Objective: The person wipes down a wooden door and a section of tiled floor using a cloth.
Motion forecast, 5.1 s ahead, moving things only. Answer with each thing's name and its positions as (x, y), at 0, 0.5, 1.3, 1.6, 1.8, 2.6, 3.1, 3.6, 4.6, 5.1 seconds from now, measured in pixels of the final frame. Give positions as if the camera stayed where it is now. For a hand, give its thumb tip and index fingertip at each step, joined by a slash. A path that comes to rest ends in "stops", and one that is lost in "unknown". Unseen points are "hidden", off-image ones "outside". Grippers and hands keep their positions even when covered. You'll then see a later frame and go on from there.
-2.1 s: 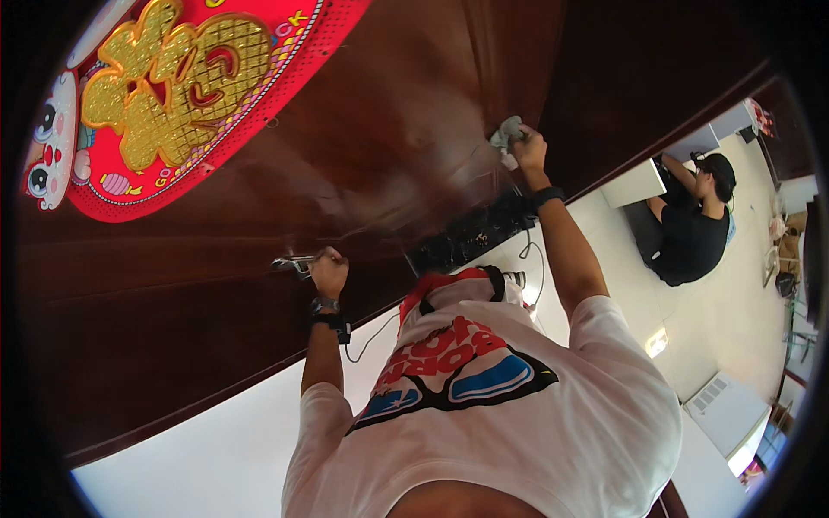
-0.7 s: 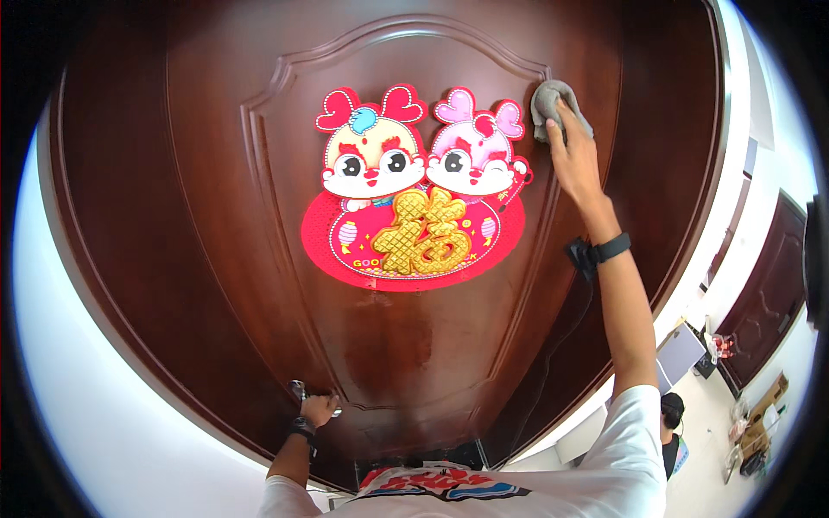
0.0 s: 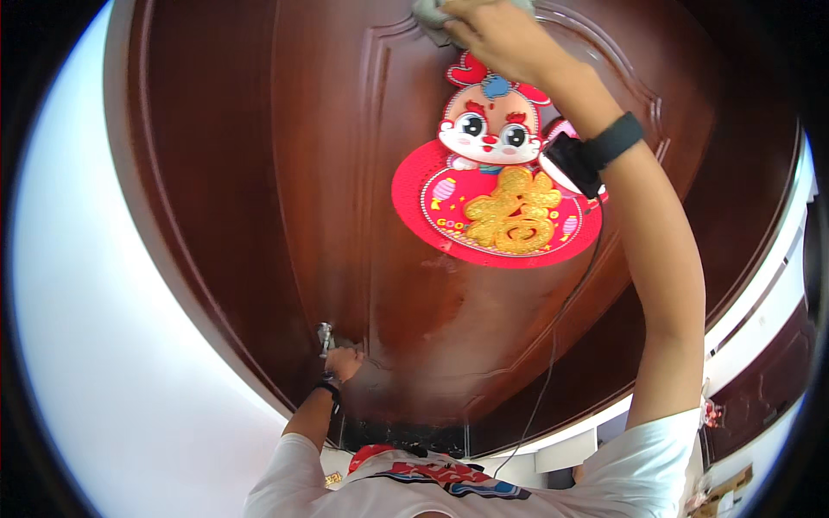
grey cleaning cloth: (443, 16) (348, 80) hidden hidden hidden (334, 89) (352, 238) (426, 265) (629, 271) (512, 318)
left hand: (361, 351)/(352, 357) (362, 352)/(353, 356) (358, 353)/(351, 359) (360, 354)/(353, 361) (361, 351)/(354, 357) (352, 341)/(346, 340) (357, 345)/(356, 347) stops
right hand: (454, 20)/(457, 12) (322, 126)/(310, 97) (357, 68)/(358, 11) (351, 71)/(362, 8) unknown

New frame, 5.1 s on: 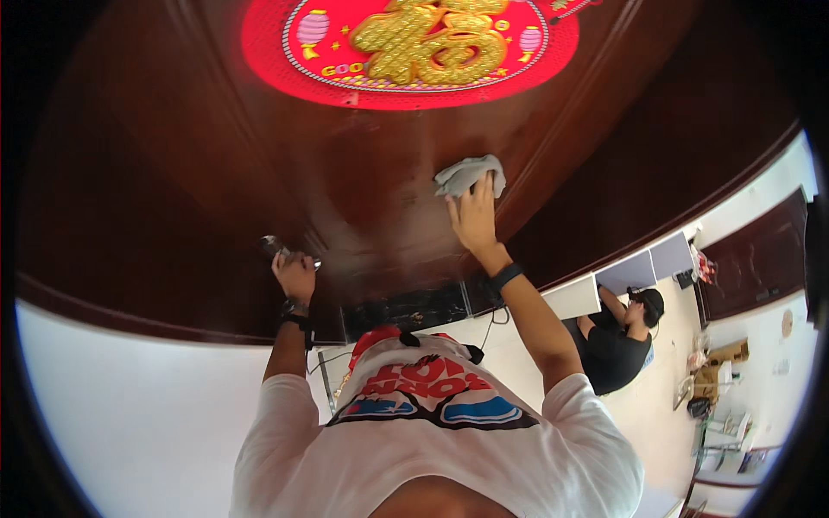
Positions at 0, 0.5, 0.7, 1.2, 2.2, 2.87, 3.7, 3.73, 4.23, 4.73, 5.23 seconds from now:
grey cleaning cloth: (470, 176) (309, 209) (264, 223) (416, 203) (681, 6) (613, 107) hidden hidden hidden hidden hidden
left hand: (307, 254)/(305, 256) (310, 259)/(305, 258) (316, 258)/(308, 249) (321, 259)/(317, 260) (314, 251)/(303, 262) (303, 253)/(302, 252) (181, 119)/(161, 78) (183, 115)/(163, 75) (184, 117)/(163, 76) (184, 131)/(169, 89) (181, 136)/(165, 98)
right hand: (449, 196)/(460, 179) (310, 241)/(294, 214) (271, 254)/(252, 234) (415, 219)/(401, 200) outside (587, 111)/(630, 88) unknown

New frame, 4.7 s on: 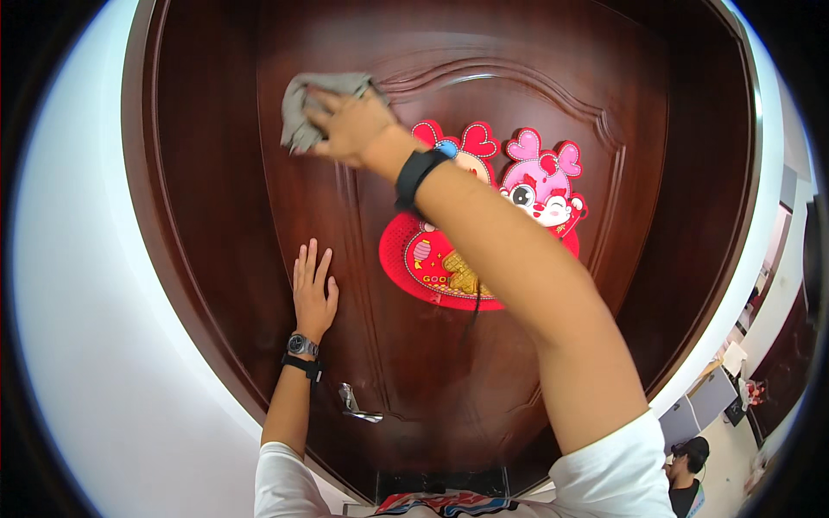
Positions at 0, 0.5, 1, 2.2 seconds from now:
grey cleaning cloth: (324, 106) (524, 69) (501, 18) (547, 49)
left hand: (331, 277)/(330, 246) (326, 279)/(324, 249) (329, 287)/(326, 257) (366, 261)/(363, 232)
right hand: (308, 148)/(310, 105) (499, 94)/(520, 66) (505, 26)/(502, 14) (551, 75)/(546, 49)

